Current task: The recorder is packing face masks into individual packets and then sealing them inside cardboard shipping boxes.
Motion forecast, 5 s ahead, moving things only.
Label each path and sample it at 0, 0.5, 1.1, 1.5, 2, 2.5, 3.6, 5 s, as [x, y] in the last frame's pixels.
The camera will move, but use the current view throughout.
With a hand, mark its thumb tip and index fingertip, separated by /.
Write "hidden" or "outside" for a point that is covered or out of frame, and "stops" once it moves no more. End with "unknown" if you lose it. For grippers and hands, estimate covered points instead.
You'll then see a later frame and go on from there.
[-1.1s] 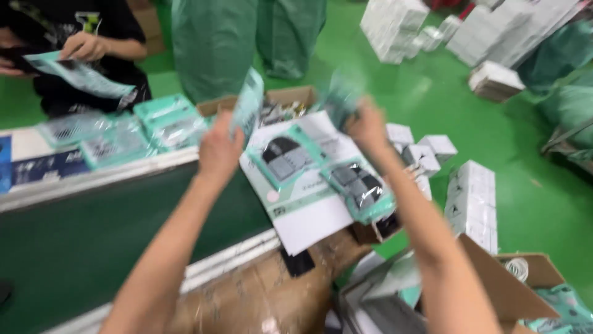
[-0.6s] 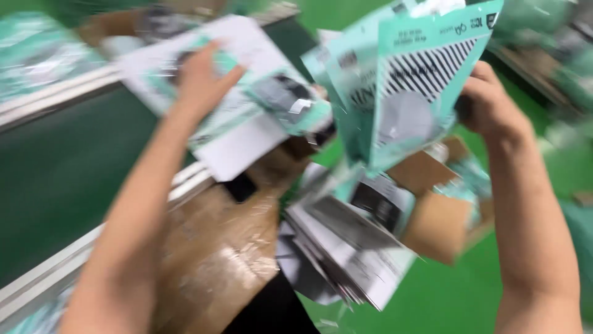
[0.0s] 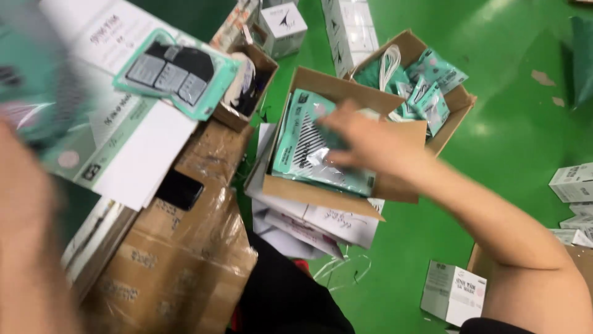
filled teal mask packet: [37, 83] [313, 124] hidden hidden hidden hidden hidden [210, 206]
left hand: [18, 129]/[13, 123] [294, 223]/[267, 169] outside outside outside outside outside outside
right hand: [330, 163]/[320, 121] [355, 121]/[341, 95] [217, 142]/[194, 112] outside outside outside outside [75, 321]/[67, 308]

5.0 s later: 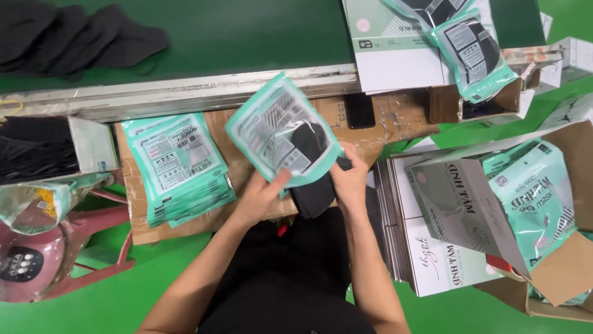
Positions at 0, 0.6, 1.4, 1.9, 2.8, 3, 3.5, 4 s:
filled teal mask packet: [532, 199] [532, 199] [532, 199] [532, 199] outside [563, 269] outside hidden
stack of black face masks: [313, 176] [331, 161] [324, 187] [320, 207] [365, 185] stops
teal packet with clear window: [283, 130] [313, 139] [318, 179] [324, 203] [368, 183] stops
printed cardboard shipping box: [510, 204] [510, 204] [510, 204] [510, 204] [591, 239] [586, 288] [572, 275] [581, 282]
left hand: [289, 173]/[293, 158] [297, 178]/[292, 149] [331, 200]/[333, 162] [304, 167]/[308, 168] [523, 266]/[547, 264] outside [559, 314]/outside [572, 303]/outside
right hand: [324, 156]/[327, 145] [346, 159]/[348, 150] [350, 193]/[362, 186] [384, 192]/[383, 194] outside [519, 285]/[533, 248] outside outside/[575, 308]

